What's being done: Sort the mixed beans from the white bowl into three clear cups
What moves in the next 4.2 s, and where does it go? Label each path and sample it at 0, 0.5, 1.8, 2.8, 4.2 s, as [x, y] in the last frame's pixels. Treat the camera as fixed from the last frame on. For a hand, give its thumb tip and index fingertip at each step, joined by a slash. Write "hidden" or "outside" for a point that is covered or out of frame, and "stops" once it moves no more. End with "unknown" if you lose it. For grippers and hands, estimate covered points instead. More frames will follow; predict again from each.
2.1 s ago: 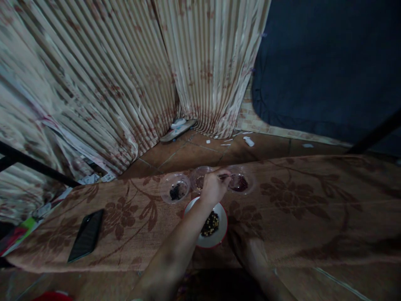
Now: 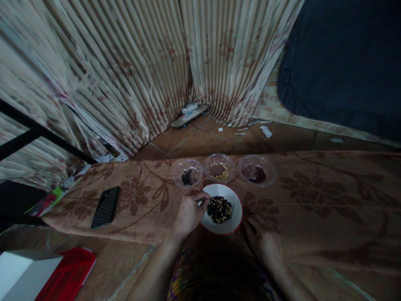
metal tweezers: [202, 201] [202, 200] [203, 192] [203, 199] [227, 173]
left hand: [208, 200]/[213, 200] [208, 199]/[213, 200] [212, 193]/[212, 192] [208, 198]/[211, 196] [235, 173]/[239, 171]

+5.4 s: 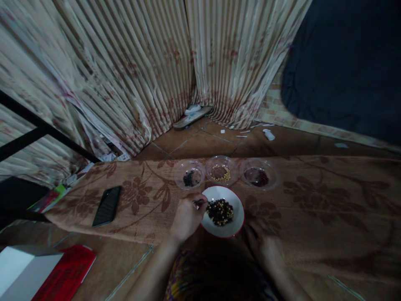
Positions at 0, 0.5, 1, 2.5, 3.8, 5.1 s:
metal tweezers: [200, 203] [205, 202] [209, 203] stops
left hand: [207, 202]/[211, 203] [212, 201]/[218, 202] [215, 205]/[220, 205] stops

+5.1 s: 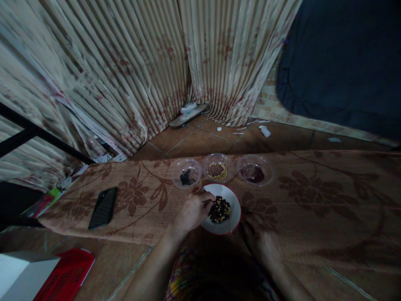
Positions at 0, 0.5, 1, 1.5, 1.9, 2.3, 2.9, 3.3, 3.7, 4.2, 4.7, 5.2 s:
metal tweezers: [207, 201] [206, 201] [205, 199] [207, 201] [207, 200] [207, 201] [208, 202] [206, 201] [212, 183] [237, 164] [255, 226] [247, 213]
left hand: [211, 202]/[217, 204] [211, 202]/[217, 203] [212, 199]/[217, 201] [213, 199]/[219, 201] [212, 201]/[219, 202] [213, 201]/[219, 203] [213, 201]/[219, 204] [213, 200]/[218, 203] [222, 184]/[226, 185] [244, 165]/[247, 166] [251, 228]/[251, 230] [172, 218]/[176, 218]
right hand: [243, 222]/[240, 222] [243, 222]/[239, 221] [243, 221]/[240, 221] [243, 222]/[239, 221] [243, 221]/[240, 221] [243, 222]/[239, 222] [243, 221]/[240, 222] [243, 222]/[240, 222] [244, 222]/[238, 221] [244, 221]/[238, 220] [241, 230]/[231, 212] [242, 212]/[242, 210]

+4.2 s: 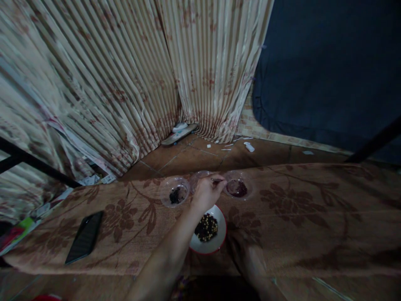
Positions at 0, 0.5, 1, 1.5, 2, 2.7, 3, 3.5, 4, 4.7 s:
metal tweezers: [219, 181] [235, 241] [231, 229] [216, 232] [229, 228] [226, 229] [226, 223] [190, 194] [226, 215] [227, 233]
left hand: [225, 182]/[227, 183] [231, 243]/[232, 245] [159, 241]/[164, 240] [164, 236]/[169, 235] [165, 235]/[169, 235] [166, 236]/[170, 233] [165, 236]/[169, 234] [165, 236]/[169, 236] [166, 236]/[169, 235] [164, 235]/[170, 233]
right hand: [232, 239]/[226, 238] [225, 246]/[215, 229] [226, 229]/[228, 226] [206, 232]/[207, 229] [223, 231]/[226, 228] [220, 231]/[222, 229] [221, 225]/[224, 223] [185, 196]/[188, 193] [221, 216]/[226, 213] [226, 238]/[226, 236]

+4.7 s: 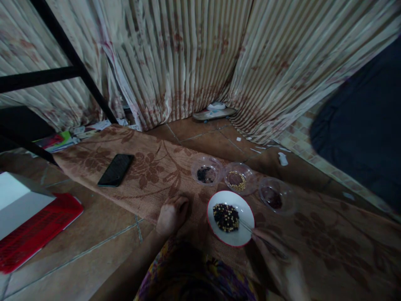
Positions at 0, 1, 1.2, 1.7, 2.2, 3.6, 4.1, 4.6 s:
metal tweezers: [256, 235] [255, 234] [257, 233] [274, 201] [278, 224] [258, 232] [263, 229] [318, 224]
right hand: [255, 239]/[252, 236] [252, 237]/[250, 234] [255, 237]/[253, 234] [265, 198]/[265, 197] [265, 218]/[265, 214] [252, 233]/[248, 228] [258, 229]/[256, 227] [309, 216]/[308, 216]

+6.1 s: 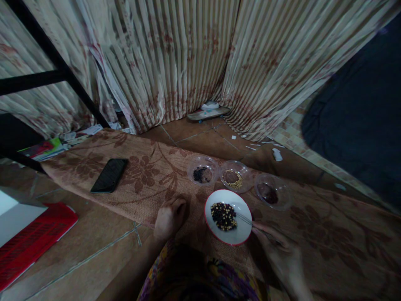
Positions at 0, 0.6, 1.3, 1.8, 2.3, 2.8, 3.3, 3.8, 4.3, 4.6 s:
metal tweezers: [258, 228] [262, 227] [296, 212] [292, 221] [266, 223] [261, 222] [261, 220] [263, 221] [262, 222] [257, 226]
right hand: [256, 230]/[253, 227] [260, 230]/[259, 226] [294, 211]/[296, 210] [296, 217]/[294, 209] [267, 218]/[267, 216] [256, 222]/[256, 218] [258, 219]/[258, 216] [259, 220]/[261, 219] [257, 221]/[260, 221] [252, 226]/[253, 226]

